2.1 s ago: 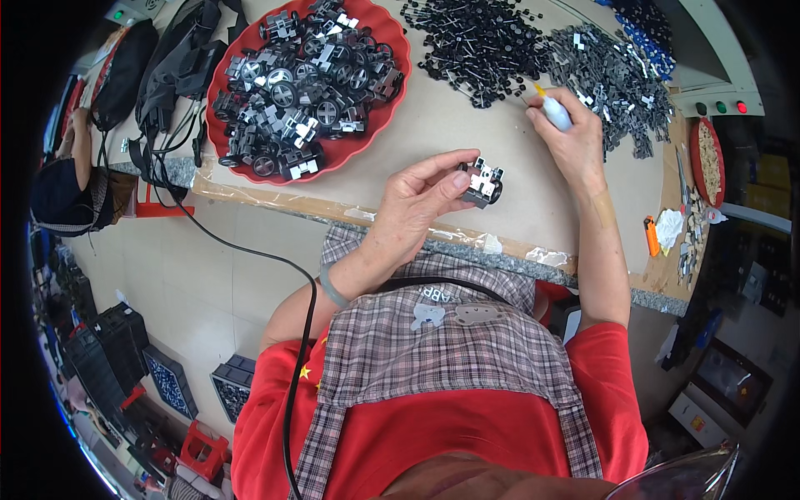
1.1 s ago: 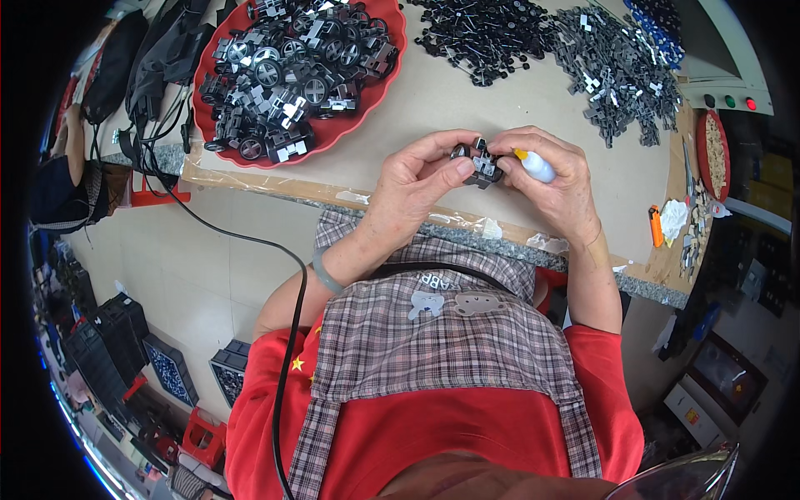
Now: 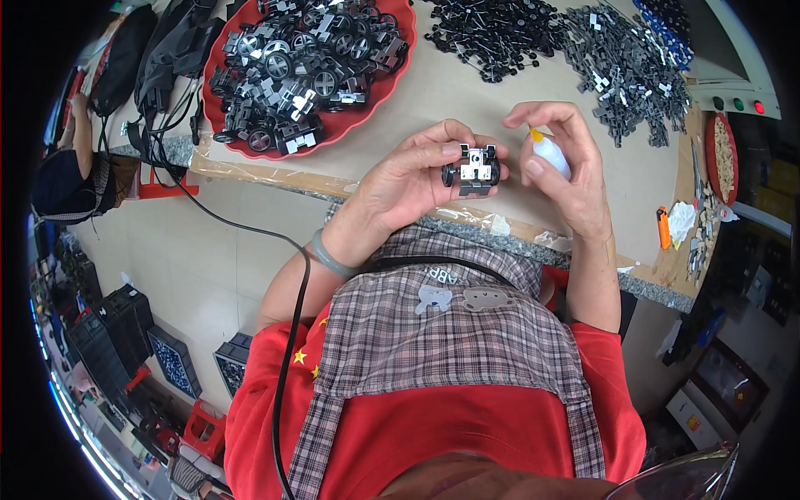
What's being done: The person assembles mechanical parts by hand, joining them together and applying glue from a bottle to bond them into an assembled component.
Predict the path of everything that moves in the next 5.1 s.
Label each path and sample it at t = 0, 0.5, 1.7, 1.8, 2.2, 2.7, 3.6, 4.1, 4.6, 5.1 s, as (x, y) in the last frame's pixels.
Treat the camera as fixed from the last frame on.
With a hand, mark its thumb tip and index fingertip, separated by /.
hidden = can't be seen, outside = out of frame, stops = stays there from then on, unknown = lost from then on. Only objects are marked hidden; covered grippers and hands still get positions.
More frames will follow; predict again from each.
white glue bottle with yellow nozzle: (549, 154) (568, 151) (549, 162) (554, 161) (558, 166) (555, 167) (541, 171) (568, 177) (558, 181) (568, 161)
right hand: (520, 163)/(525, 119) (547, 162)/(569, 113) (541, 172)/(565, 121) (548, 171)/(568, 120) (554, 173)/(577, 125) (548, 175)/(576, 126) (533, 182)/(557, 131) (566, 184)/(587, 139) (543, 192)/(582, 142) (554, 165)/(577, 148)

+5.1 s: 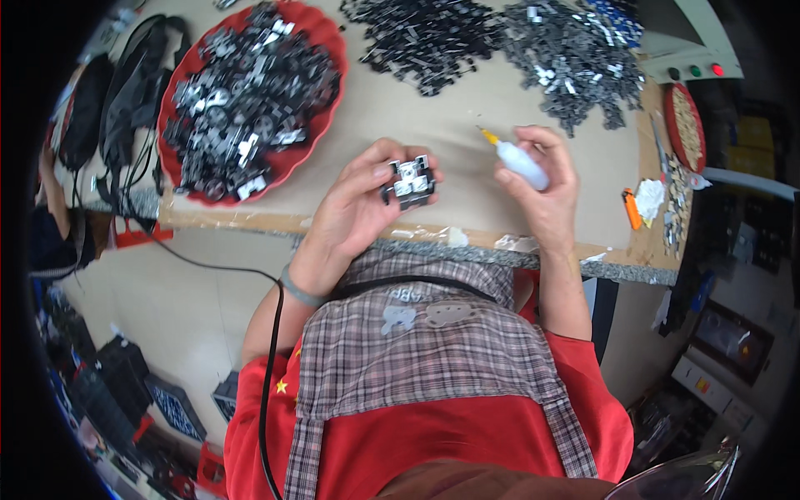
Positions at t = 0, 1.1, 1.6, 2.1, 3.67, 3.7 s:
white glue bottle with yellow nozzle: (520, 162) (537, 107) (539, 95) (555, 103) (531, 144) (530, 144)
small gray plastic piece: hidden hidden hidden (522, 103) (513, 123) (512, 123)
right hand: (506, 169)/(528, 148) (541, 110)/(532, 96) (550, 99)/(540, 83) (549, 104)/(543, 89) (528, 144)/(516, 124) (526, 143)/(514, 123)

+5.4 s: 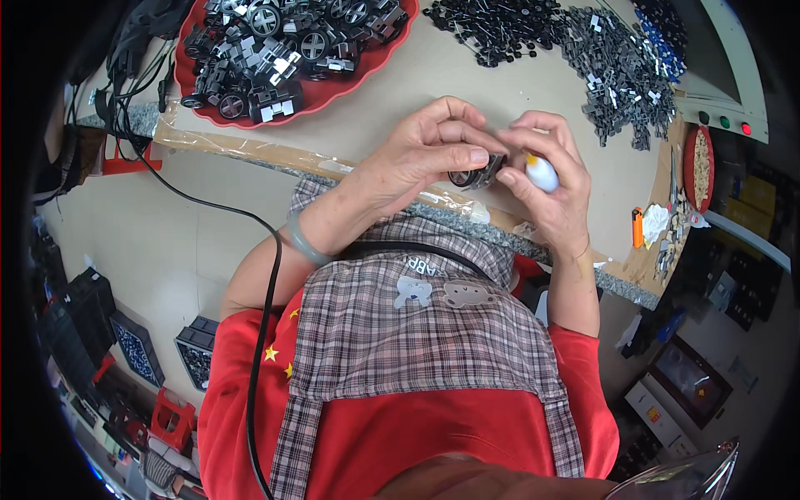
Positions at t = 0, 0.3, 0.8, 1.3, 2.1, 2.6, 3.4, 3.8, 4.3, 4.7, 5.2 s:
white glue bottle with yellow nozzle: (540, 171) (537, 164) (523, 166) (522, 179) (524, 168) (525, 171) (533, 165) (536, 173) (535, 181) stops
gray two-wheeled brick assembly: (476, 169) (484, 155) (484, 140) (486, 148) (484, 150) (486, 146) (488, 138) (492, 137) (496, 144) stops
left hand: (481, 150)/(486, 130) (479, 147)/(490, 128) (480, 160)/(491, 134) (480, 163)/(487, 145) (489, 169)/(492, 144) (486, 167)/(490, 147) (488, 162)/(490, 134) (486, 161)/(487, 133) (489, 168)/(492, 137) (490, 171)/(492, 142) (487, 172)/(492, 146)
right hand: (495, 178)/(500, 148) (495, 176)/(500, 152) (485, 167)/(493, 155) (483, 172)/(496, 163) (485, 169)/(491, 155) (485, 169)/(493, 159) (494, 155)/(511, 144) (497, 160)/(512, 133) (496, 174)/(512, 142) (494, 179)/(506, 148) (495, 174)/(503, 151)

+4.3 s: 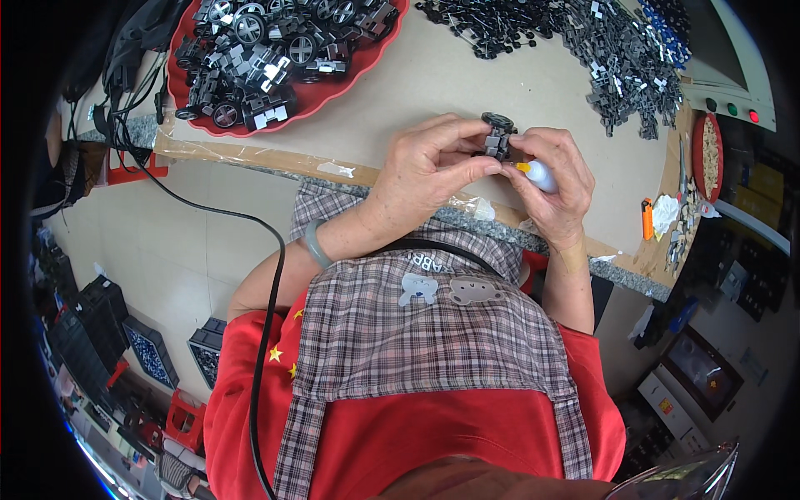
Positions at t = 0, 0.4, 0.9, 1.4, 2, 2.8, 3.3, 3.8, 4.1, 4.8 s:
white glue bottle with yellow nozzle: (539, 175) (538, 176) (543, 176) (536, 158) (534, 157) (542, 156) (538, 142) (545, 143) (549, 150) (548, 173)
gray two-wheeled brick assembly: (498, 137) (500, 142) (500, 143) (499, 151) (499, 146) (497, 140) (488, 130) (482, 124) (478, 126) (468, 127)
left hand: (491, 163)/(493, 131) (492, 166)/(493, 136) (489, 167)/(494, 140) (485, 171)/(495, 144) (485, 165)/(495, 137) (482, 158)/(485, 133) (486, 152)/(487, 109) (463, 114)/(485, 95) (453, 116)/(482, 101) (448, 124)/(490, 103)
right hand: (499, 169)/(513, 135) (497, 173)/(508, 142) (498, 169)/(505, 145) (494, 168)/(506, 133) (494, 159)/(500, 131) (498, 153)/(507, 123) (498, 143)/(508, 102) (530, 132)/(513, 93) (519, 141)/(516, 95) (502, 161)/(509, 121)

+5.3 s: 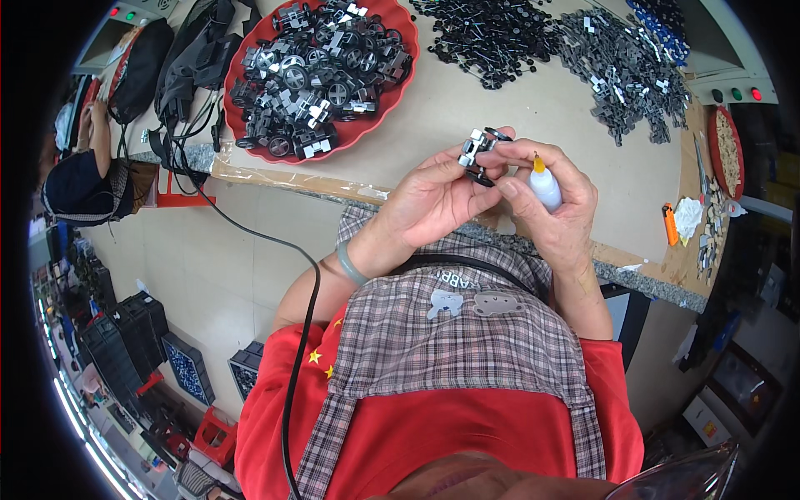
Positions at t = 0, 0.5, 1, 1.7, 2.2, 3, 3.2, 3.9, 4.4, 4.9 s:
white glue bottle with yellow nozzle: (544, 186) (573, 170) (558, 155) outside outside outside outside outside outside outside
gray two-wheeled brick assembly: (480, 154) (452, 122) (238, 53) (259, 59) stops
left hand: (460, 154)/(497, 136) (430, 125)/(440, 89) (236, 62)/(221, 41) (265, 86)/(243, 54) (271, 91)/(251, 64) (274, 97)/(252, 68) (273, 98)/(252, 70) (269, 94)/(243, 63) (249, 100)/(234, 67) (352, 122)/(355, 89)
right hand: (501, 182)/(505, 146) (534, 160)/(535, 136) (523, 148)/(521, 130) outside outside outside outside outside outside outside

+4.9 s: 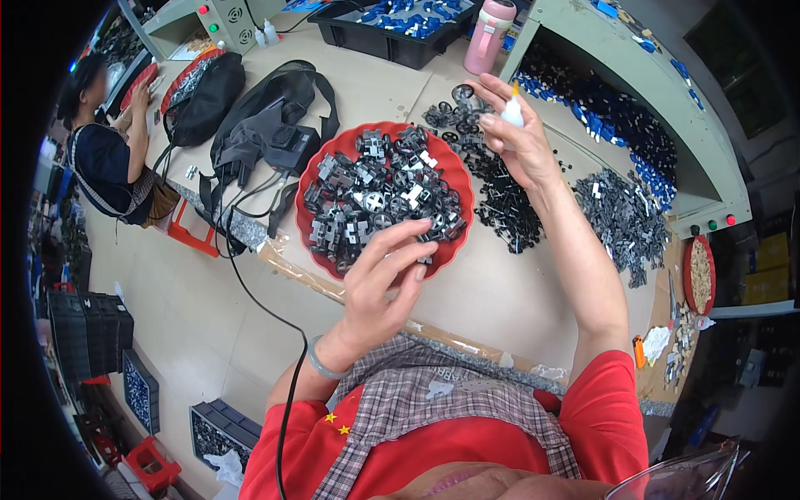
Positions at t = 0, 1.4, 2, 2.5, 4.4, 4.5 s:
white glue bottle with yellow nozzle: (511, 112) (552, 323) (541, 295) (532, 303) (529, 296) (529, 295)
gray two-wheeled brick assembly: (469, 99) (495, 311) (501, 325) (494, 334) (492, 326) (492, 325)
left hand: (419, 266)/(432, 244) (480, 302)/(493, 292) (482, 303)/(509, 305) (478, 310)/(502, 316) (483, 300)/(505, 303) (483, 301)/(505, 304)
right hand: (486, 121)/(485, 81) (517, 329)/(515, 298) (508, 305)/(511, 282) (502, 310)/(504, 286) stops

